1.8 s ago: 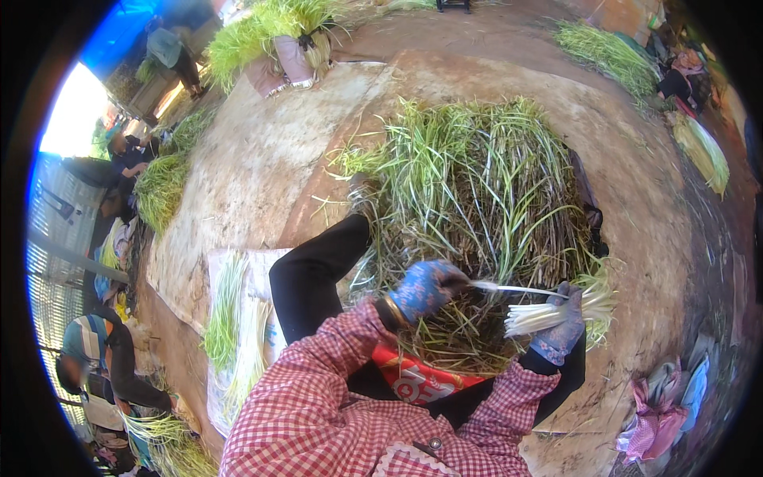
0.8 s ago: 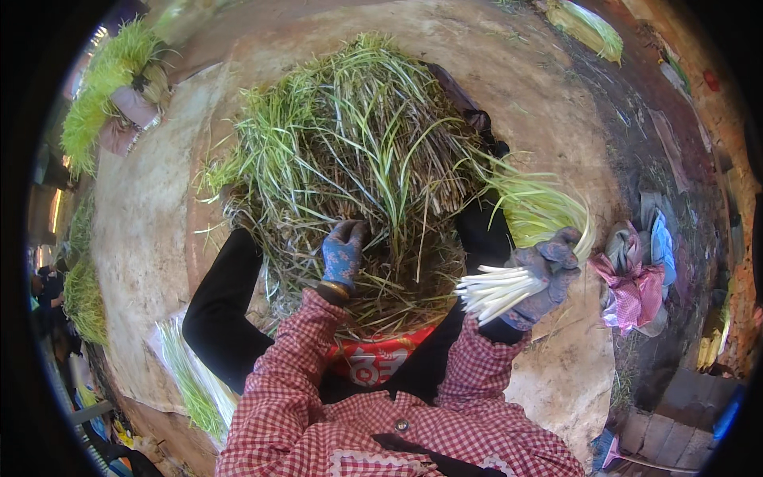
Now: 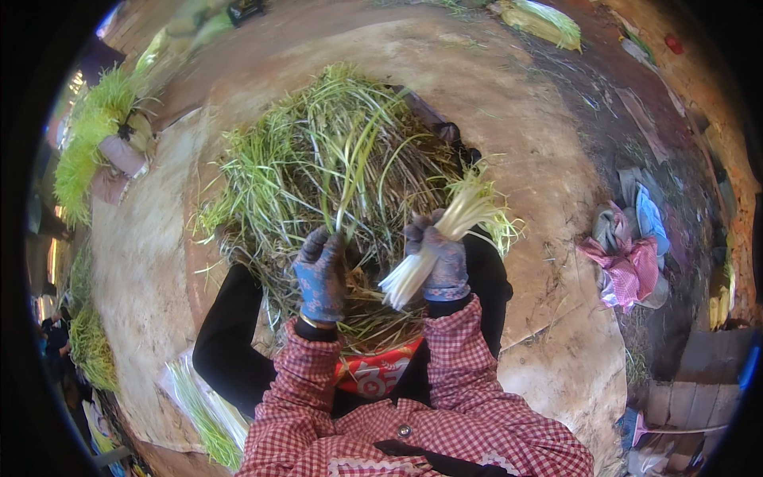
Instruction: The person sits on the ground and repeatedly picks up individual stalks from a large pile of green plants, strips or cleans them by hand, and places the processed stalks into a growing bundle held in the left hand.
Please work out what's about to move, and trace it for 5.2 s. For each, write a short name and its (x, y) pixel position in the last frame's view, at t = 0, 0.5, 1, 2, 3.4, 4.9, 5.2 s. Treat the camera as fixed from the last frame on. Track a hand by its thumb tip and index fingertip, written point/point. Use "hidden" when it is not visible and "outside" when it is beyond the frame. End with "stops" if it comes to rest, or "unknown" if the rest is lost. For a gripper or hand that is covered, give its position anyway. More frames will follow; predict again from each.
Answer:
bundle of peeled white stalks: (444, 235) (428, 226) (445, 233) (430, 234) (440, 231) (438, 223) (435, 221)
green leafy stalk: (346, 197) (398, 205) hidden hidden hidden hidden hidden
green leafy stalk: hidden hidden hidden (382, 204) (421, 226) (422, 234) hidden
left hand: (336, 236)/(333, 226) (388, 230)/(384, 228) (304, 322)/(299, 323) (373, 246)/(367, 224) (401, 240)/(400, 233) (390, 247)/(389, 242) (409, 252)/(406, 249)
right hand: (429, 231)/(435, 213) (406, 224)/(409, 217) (447, 209)/(437, 211) (411, 223)/(413, 215) (421, 222)/(423, 222) (415, 229)/(414, 218) (413, 229)/(410, 225)

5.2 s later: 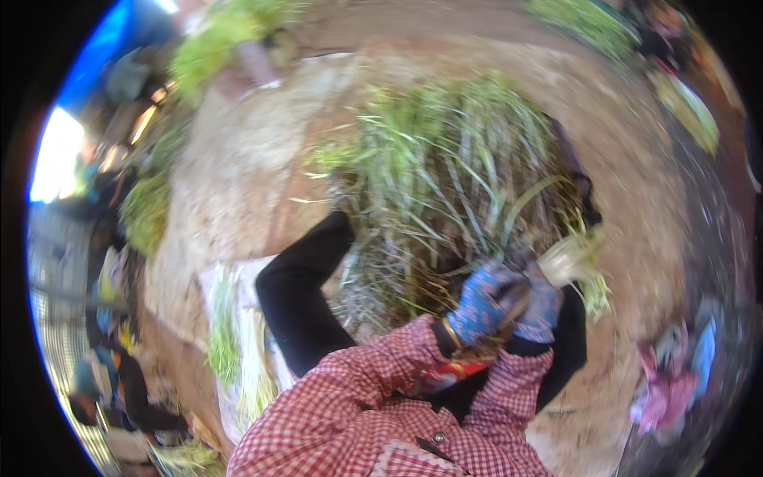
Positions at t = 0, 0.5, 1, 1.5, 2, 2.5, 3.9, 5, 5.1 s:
bundle of peeled white stalks: (552, 268) (548, 286) (553, 286) (553, 286) (541, 268) (554, 281) (546, 271) (553, 284) (553, 284)
long green leafy stalk: hidden hidden (465, 200) (476, 155) (530, 240) (541, 258) (549, 254) (534, 268) (535, 270)
left hand: (521, 286)/(520, 282) (501, 240)/(493, 231) (461, 240)/(460, 232) (457, 247)/(459, 229) (497, 265)/(501, 257) (397, 309)/(398, 307) (493, 284)/(498, 271) (472, 280)/(473, 255) (478, 278)/(479, 262)
right hand: (531, 265)/(529, 260) (552, 271)/(550, 264) (557, 276)/(564, 266) (552, 274)/(559, 262) (510, 266)/(508, 260) (541, 263)/(538, 258) (523, 259)/(533, 255) (557, 264)/(551, 259) (557, 264)/(551, 259)

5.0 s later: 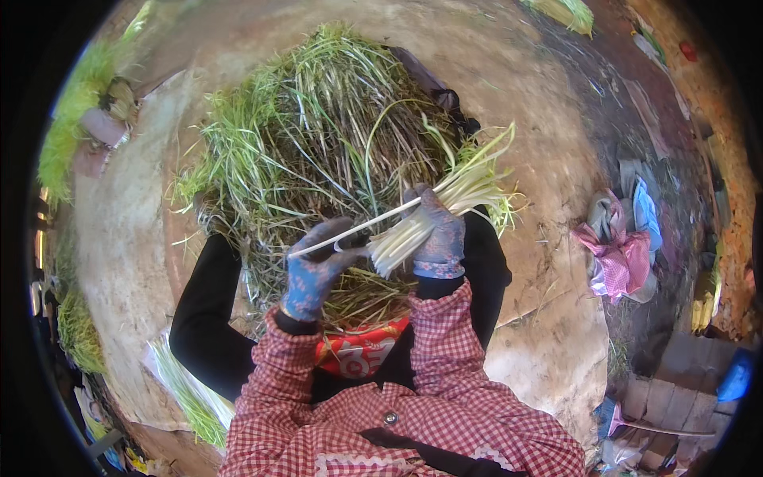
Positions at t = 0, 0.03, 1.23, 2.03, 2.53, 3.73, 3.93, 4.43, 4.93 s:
bundle of peeled white stalks: (436, 212) (436, 212) (437, 209) (435, 218) (464, 227) (420, 209) (423, 209) (440, 212) (423, 214)
green leafy stalk: hidden hidden hidden hidden (313, 199) (386, 191) (391, 188) (419, 198) (413, 188)
left hand: (342, 249)/(334, 222) (348, 244)/(344, 226) (381, 243)/(379, 238) (371, 236)/(372, 224) (345, 213)/(344, 212) (365, 214)/(365, 214) (369, 230)/(368, 229) (366, 240)/(364, 209) (370, 219)/(369, 209)
right hand: (431, 191)/(423, 187) (430, 191)/(423, 188) (418, 196)/(412, 191) (433, 195)/(427, 184) (465, 208)/(475, 185) (384, 214)/(388, 206) (394, 210)/(399, 201) (432, 197)/(428, 190) (398, 207)/(402, 198)

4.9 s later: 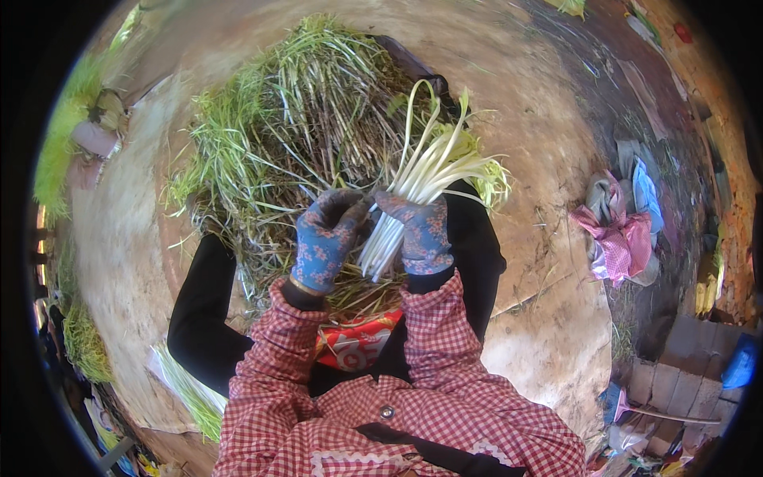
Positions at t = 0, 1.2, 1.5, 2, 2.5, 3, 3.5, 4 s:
bundle of peeled white stalks: (409, 203) (434, 203) (395, 194) (393, 200) (405, 201) (388, 198) (402, 196) (416, 199)
green leafy stalk: (397, 176) (398, 193) (380, 177) hidden hidden hidden hidden hidden
green leafy stalk: hidden hidden hidden hidden (290, 174) (359, 180) (371, 193) (393, 191)
left hand: (355, 210)/(353, 201) (353, 230)/(352, 213) (372, 223)/(369, 213) (335, 186)/(328, 190) (328, 226)/(317, 217) (351, 225)/(340, 222) (329, 228)/(327, 221) (315, 290)/(312, 283)
right hand: (383, 196)/(387, 187) (415, 186)/(409, 168) (369, 196)/(371, 185) (365, 192)/(365, 188) (380, 189)/(382, 180) (352, 215)/(356, 203) (375, 192)/(376, 189) (399, 180)/(399, 178)

